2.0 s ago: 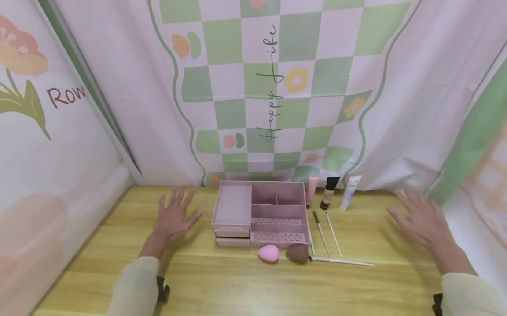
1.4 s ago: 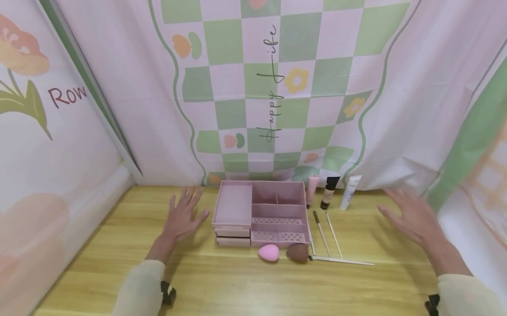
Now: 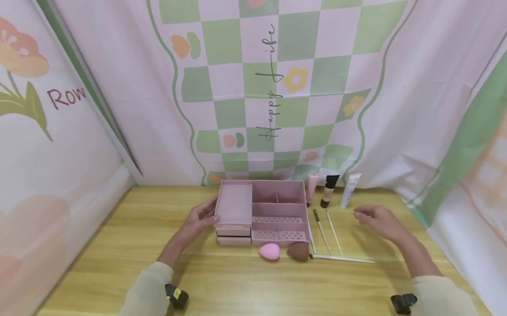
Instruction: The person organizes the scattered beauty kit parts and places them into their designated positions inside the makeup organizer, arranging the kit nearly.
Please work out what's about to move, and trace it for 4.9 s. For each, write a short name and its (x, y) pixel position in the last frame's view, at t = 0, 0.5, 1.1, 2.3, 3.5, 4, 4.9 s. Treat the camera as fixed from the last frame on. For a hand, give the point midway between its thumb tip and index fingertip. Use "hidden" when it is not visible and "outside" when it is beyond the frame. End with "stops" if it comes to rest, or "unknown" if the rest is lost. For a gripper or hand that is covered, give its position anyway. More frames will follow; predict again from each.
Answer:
thin white makeup brush: (334, 233) (334, 233) (334, 233) (334, 232) (334, 229) (330, 224) (314, 213)
right hand: (365, 212) (354, 227) (349, 243) (349, 244) (348, 238) (344, 232) (325, 222)

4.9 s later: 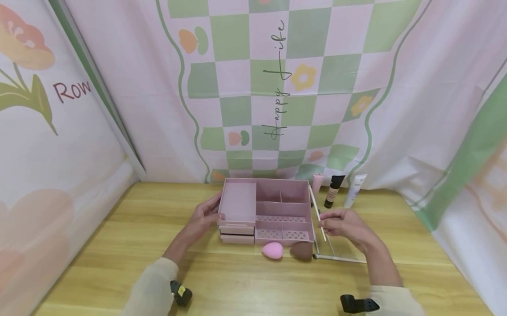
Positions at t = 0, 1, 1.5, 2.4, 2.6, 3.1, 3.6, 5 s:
thin white makeup brush: (318, 213) (293, 207) (274, 205) (250, 194) (244, 193) (236, 194) (232, 198) (232, 200)
right hand: (330, 223) (304, 215) (285, 210) (260, 200) (254, 199) (246, 199) (243, 204) (242, 209)

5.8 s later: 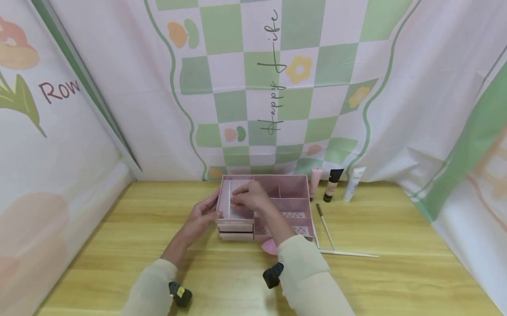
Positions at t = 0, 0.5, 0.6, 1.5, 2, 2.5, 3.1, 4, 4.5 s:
right hand: (242, 198) (248, 196) (250, 196) (288, 204) (322, 206) (341, 220) (341, 228) (339, 232) (338, 233)

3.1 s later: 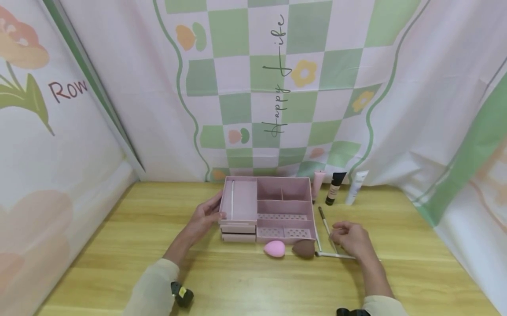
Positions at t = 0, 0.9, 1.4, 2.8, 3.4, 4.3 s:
white brush with dark spoolie tip: (328, 230) (329, 230) (330, 229) (330, 226) (328, 220) (319, 214)
right hand: (343, 231) (341, 235) (340, 236) (342, 232) (340, 228) (330, 222)

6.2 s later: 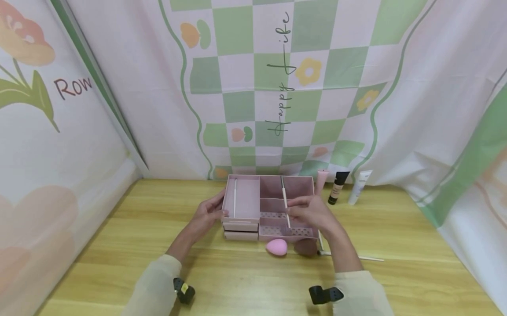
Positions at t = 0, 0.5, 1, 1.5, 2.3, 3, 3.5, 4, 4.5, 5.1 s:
white brush with dark spoolie tip: (285, 201) (270, 199) (261, 196) (254, 193) (247, 193) (246, 196) (246, 197) (246, 198) (240, 198) (240, 198)
right hand: (297, 208) (282, 207) (272, 203) (265, 201) (258, 201) (257, 204) (257, 204) (256, 204) (257, 203) (259, 199)

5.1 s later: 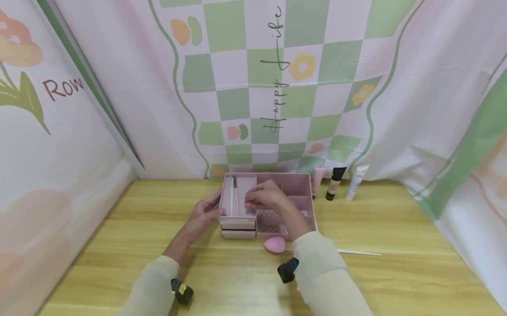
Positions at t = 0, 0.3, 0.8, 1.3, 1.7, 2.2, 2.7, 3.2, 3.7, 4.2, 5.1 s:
right hand: (256, 197) (258, 196) (273, 197) (289, 199) (298, 199) (312, 205) (331, 217) (338, 224) (331, 225) (329, 228) (337, 229)

